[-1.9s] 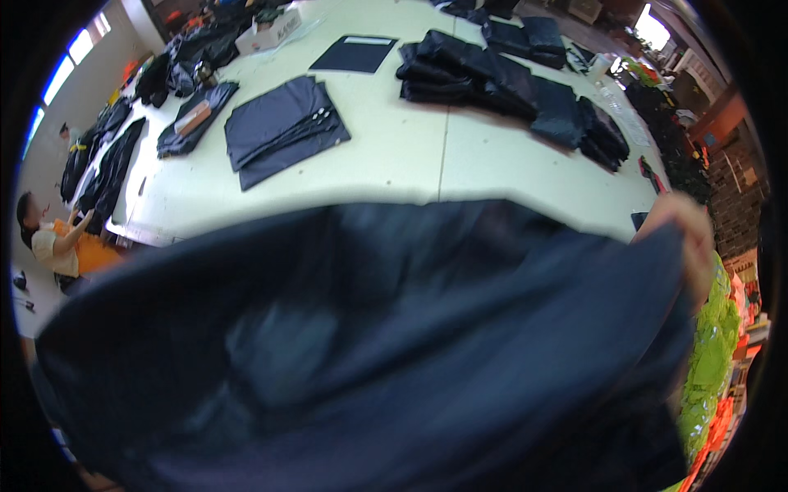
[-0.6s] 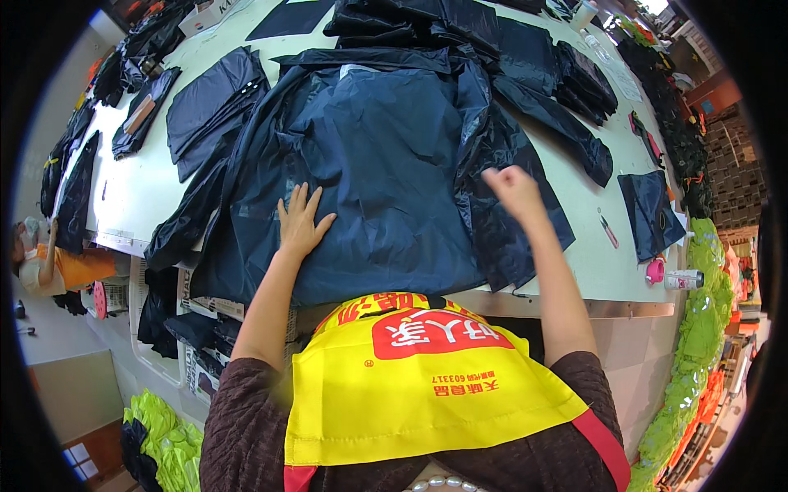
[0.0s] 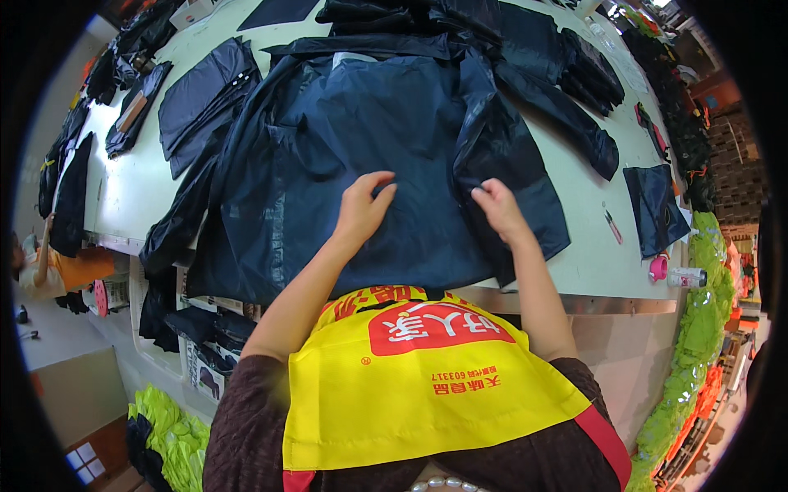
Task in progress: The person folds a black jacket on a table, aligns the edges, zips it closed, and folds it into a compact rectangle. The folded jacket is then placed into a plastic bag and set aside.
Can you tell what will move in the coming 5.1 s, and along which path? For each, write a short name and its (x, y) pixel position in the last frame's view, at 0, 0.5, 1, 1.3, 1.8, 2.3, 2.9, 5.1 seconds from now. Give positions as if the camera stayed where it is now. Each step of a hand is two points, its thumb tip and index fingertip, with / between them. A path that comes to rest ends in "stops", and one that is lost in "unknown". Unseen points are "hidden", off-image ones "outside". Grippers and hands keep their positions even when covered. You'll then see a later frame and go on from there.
black jacket: (376, 166) (378, 173) (369, 184) (357, 171) (360, 173) (351, 172) (328, 184) (382, 174)
left hand: (391, 188)/(388, 176) (456, 184)/(452, 194) (460, 188)/(463, 197) (461, 186)/(458, 196) (438, 142)/(442, 157) (437, 134)/(451, 147) (409, 147)/(418, 156) (377, 237)/(391, 238)
right hand: (471, 193)/(475, 193) (483, 181)/(487, 170) (469, 199)/(469, 193) (473, 206)/(473, 206) (433, 284)/(435, 283) (419, 256)/(442, 207) (483, 205)/(472, 213) (430, 208)/(426, 211)

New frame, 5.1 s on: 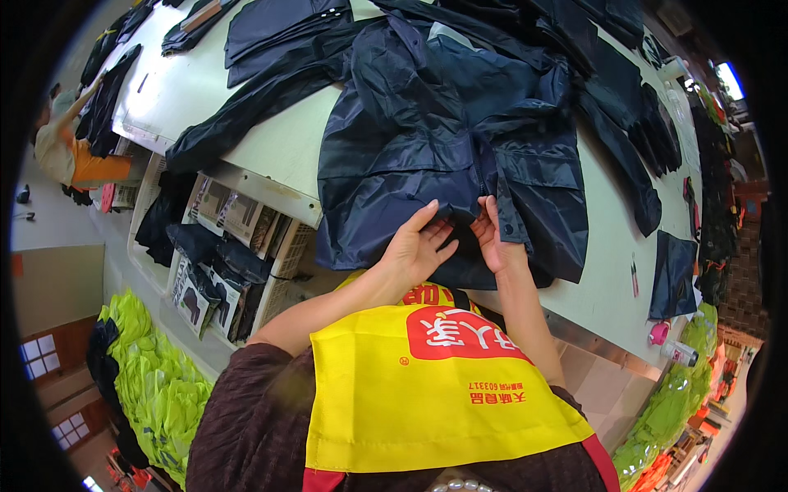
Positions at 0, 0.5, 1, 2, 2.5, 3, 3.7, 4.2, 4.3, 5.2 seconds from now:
black jacket: (456, 148) (475, 140) (474, 137) (479, 143) (479, 142) (480, 142) (469, 155) (424, 114) (400, 105) (421, 160)
left hand: (433, 205)/(442, 212) (478, 202)/(483, 217) (495, 189)/(497, 209) (493, 209)/(497, 215) (496, 222)/(496, 229) (490, 216)/(490, 222) (423, 225)/(400, 207) (308, 137)/(293, 130) (294, 118)/(277, 120) (295, 152)/(296, 146)
right hand: (490, 196)/(484, 198) (492, 210)/(483, 211) (495, 227)/(492, 225) (507, 231)/(502, 233) (504, 228)/(499, 233) (497, 239)/(507, 221) (578, 186)/(586, 174) (661, 243)/(660, 237) (634, 312)/(632, 310) (554, 158)/(568, 155)

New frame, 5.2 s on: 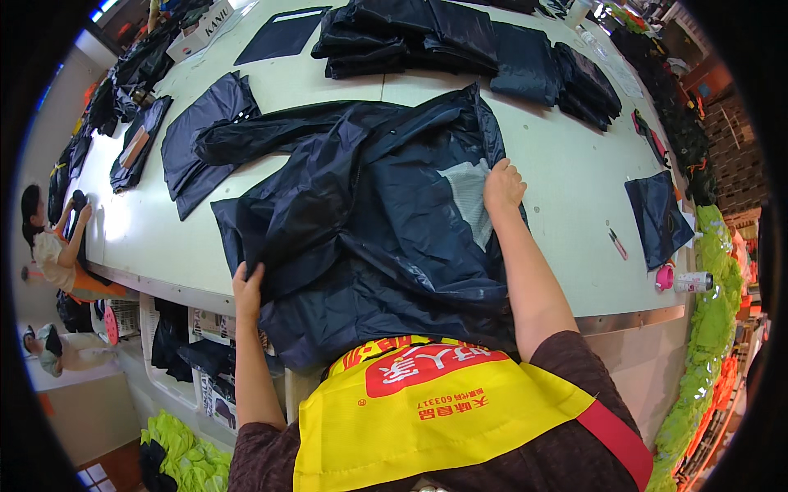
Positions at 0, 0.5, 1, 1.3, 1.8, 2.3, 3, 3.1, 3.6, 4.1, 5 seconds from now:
black jacket: (369, 234) (381, 224) (412, 229) (399, 230) (370, 241) (372, 236) (392, 231) (389, 237) (405, 224) (409, 227) (393, 226)
left hand: (259, 267)/(258, 260) (223, 243)/(227, 239) (239, 247)/(240, 250) (242, 243)/(249, 248) (256, 261)/(247, 242) (254, 258)/(247, 242) (247, 240)/(238, 244) (242, 238)/(229, 237) (411, 194)/(401, 171) (444, 206)/(439, 205) (451, 205)/(441, 197)
right hand: (494, 171)/(506, 162) (522, 167)/(525, 179) (579, 183)/(580, 174) (568, 174)/(573, 158) (451, 207)/(449, 206) (339, 241)/(344, 240) (540, 200)/(548, 203) (540, 200)/(548, 200) (522, 170)/(519, 159) (522, 205)/(519, 198) (526, 189)/(529, 185)

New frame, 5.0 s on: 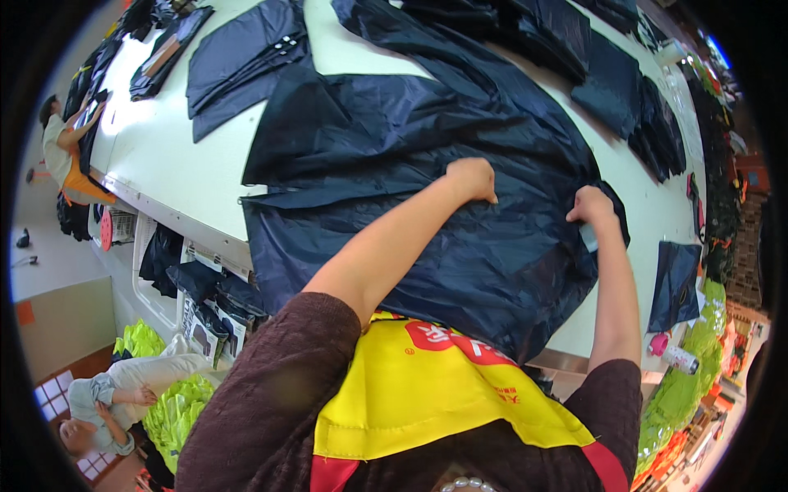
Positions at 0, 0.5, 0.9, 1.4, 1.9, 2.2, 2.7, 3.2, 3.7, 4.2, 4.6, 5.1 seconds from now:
black jacket: (425, 203) (418, 192) (408, 176) (393, 166) (389, 164) (392, 165) (394, 160) (401, 170) (417, 190) (430, 204) (380, 233) (284, 284)
left hand: (493, 204)/(485, 191) (289, 89)/(276, 90) (270, 69)/(263, 64) (273, 181)/(258, 156) (271, 158)/(271, 155) (272, 156)/(270, 152) (278, 154)/(269, 154) (271, 155)/(259, 147) (489, 342)/(482, 272) (384, 283)/(402, 245) (145, 300)/(144, 277) unknown
right hand: (570, 213)/(575, 210) (552, 128)/(569, 116) (563, 106)/(573, 96) (393, 168)/(389, 161) (396, 163)/(396, 158) (395, 161)/(397, 156) (396, 164)/(404, 160) (497, 221)/(505, 201) (529, 273)/(536, 265) (567, 266)/(571, 256) (489, 201)/(489, 189) (490, 480)/(512, 448)

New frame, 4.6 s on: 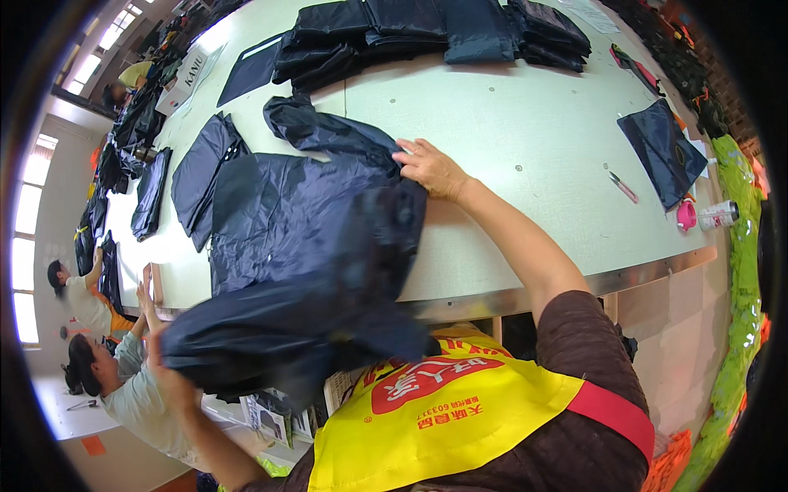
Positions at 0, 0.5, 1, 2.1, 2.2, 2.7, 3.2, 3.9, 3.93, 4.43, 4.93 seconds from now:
black jacket: (314, 246) (210, 266) (399, 181) (405, 194) (402, 187) (410, 196) (408, 195) (389, 195) (386, 196) (386, 196) (399, 200)
left hand: (172, 347)/(170, 332) (83, 103)/(85, 96) (354, 223)/(333, 197) (332, 282)/(305, 252) (334, 279)/(305, 246) (391, 297)/(382, 252) (489, 309)/(512, 283) (317, 308)/(305, 279) (303, 303)/(289, 280) (276, 214)/(280, 203) (263, 311)/(270, 296)
right hand: (409, 184)/(401, 175) (427, 403)/(435, 356) (568, 248)/(571, 244) (521, 219)/(545, 194) (524, 217)/(550, 192) (560, 270)/(570, 257) (566, 314)/(561, 304) (495, 271)/(505, 255) (494, 272)/(503, 256) (496, 280)/(487, 260) (523, 208)/(529, 194)

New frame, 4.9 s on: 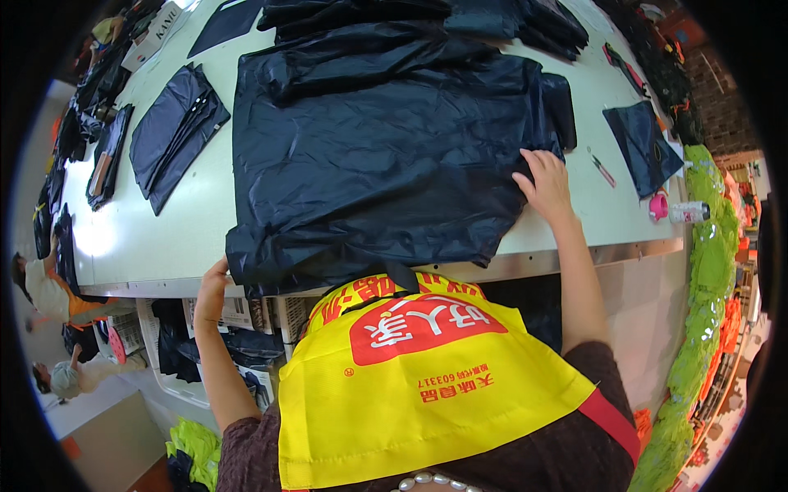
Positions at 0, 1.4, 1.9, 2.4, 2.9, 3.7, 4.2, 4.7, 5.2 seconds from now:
black jacket: (394, 154) (357, 147) (360, 157) (361, 146) (373, 155) (373, 150) stops
left hand: (232, 273)/(238, 256) (315, 279)/(306, 242) (278, 299)/(287, 263) (260, 276)/(262, 260) (231, 203)/(227, 196) (295, 206)/(278, 186) (339, 228)/(329, 198) (278, 141)/(279, 152) (242, 148)/(247, 142)
right hand: (516, 176)/(523, 164) (441, 249)/(446, 194) (507, 246)/(491, 222) (511, 214)/(492, 205) (497, 199)/(499, 197) (476, 200)/(488, 166) (432, 225)/(436, 183) (452, 120)/(461, 87) (452, 119)/(464, 89)

